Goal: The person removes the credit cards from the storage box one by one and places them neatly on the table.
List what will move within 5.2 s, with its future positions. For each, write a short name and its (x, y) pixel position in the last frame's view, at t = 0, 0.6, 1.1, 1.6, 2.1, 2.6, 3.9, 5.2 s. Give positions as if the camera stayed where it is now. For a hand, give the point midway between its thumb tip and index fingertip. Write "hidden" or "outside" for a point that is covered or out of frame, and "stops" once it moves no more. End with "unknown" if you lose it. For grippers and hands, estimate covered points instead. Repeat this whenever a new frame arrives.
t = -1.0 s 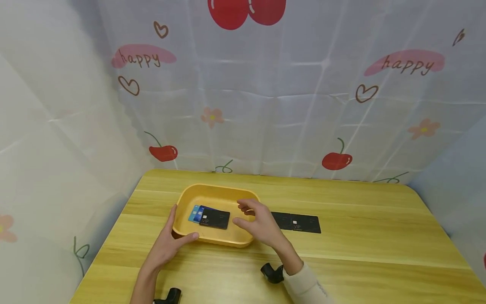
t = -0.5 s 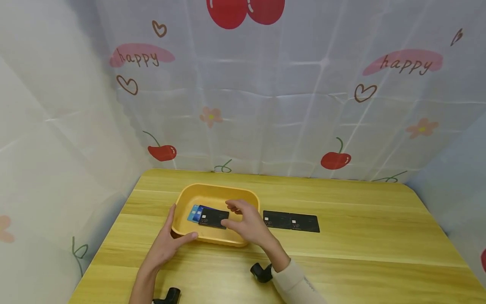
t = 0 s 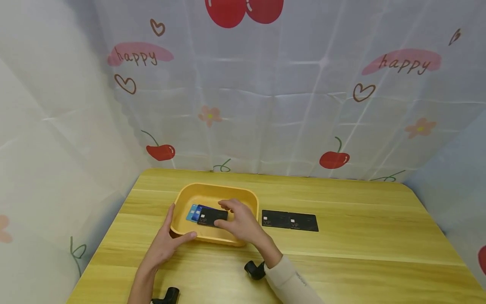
black credit card: (213, 217) (213, 217) (213, 217) (212, 215) (212, 215) (212, 215) (209, 214) (223, 213)
right hand: (218, 213) (211, 211) (207, 210) (205, 211) (207, 214) (209, 218) (210, 215) (221, 214)

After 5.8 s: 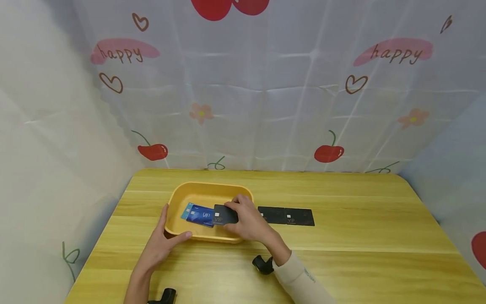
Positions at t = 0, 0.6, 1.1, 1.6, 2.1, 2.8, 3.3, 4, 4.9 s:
black credit card: (226, 215) (237, 212) (254, 213) (270, 213) (289, 220) (309, 223) (323, 223) (328, 221) (327, 218)
right hand: (225, 216) (237, 212) (253, 214) (269, 215) (288, 221) (308, 224) (320, 223) (326, 221) (324, 219)

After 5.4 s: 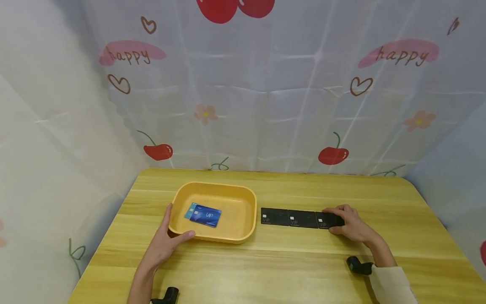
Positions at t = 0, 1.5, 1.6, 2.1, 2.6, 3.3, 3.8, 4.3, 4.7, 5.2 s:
right hand: (327, 222) (300, 210) (296, 210) (284, 211) (263, 214) (238, 221) (228, 215) (215, 212) (208, 211) (204, 214)

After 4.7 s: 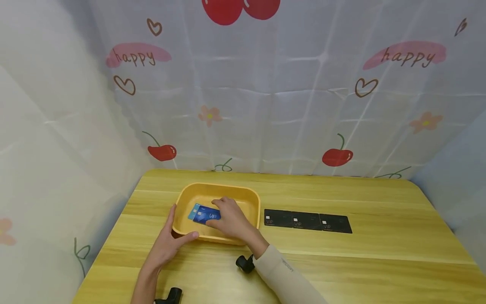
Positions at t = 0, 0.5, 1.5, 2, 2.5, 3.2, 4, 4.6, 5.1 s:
dark blue VIP card: (208, 216) (207, 216) (208, 216) (208, 216) (207, 215) (205, 213) (208, 214) (217, 217) (226, 220)
right hand: (211, 212) (208, 215) (209, 218) (209, 219) (209, 217) (207, 216) (209, 215) (217, 219) (225, 221)

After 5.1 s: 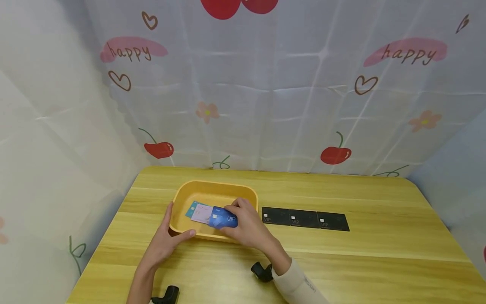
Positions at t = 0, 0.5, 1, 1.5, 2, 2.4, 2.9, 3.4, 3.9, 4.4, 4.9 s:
dark blue VIP card: (223, 219) (233, 227) (245, 230) (258, 230) (272, 232) (277, 234) stops
right hand: (223, 220) (231, 228) (242, 231) (255, 231) (270, 233) (276, 236) (274, 235) (274, 235) (274, 235) (274, 234) (273, 230)

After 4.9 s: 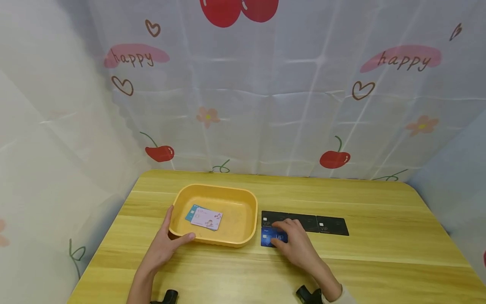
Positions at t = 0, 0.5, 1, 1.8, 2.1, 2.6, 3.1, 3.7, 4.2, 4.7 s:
right hand: (273, 234) (272, 230) (261, 228) (233, 225) (222, 223) (213, 219) (206, 212) (203, 215) (208, 220) (211, 224)

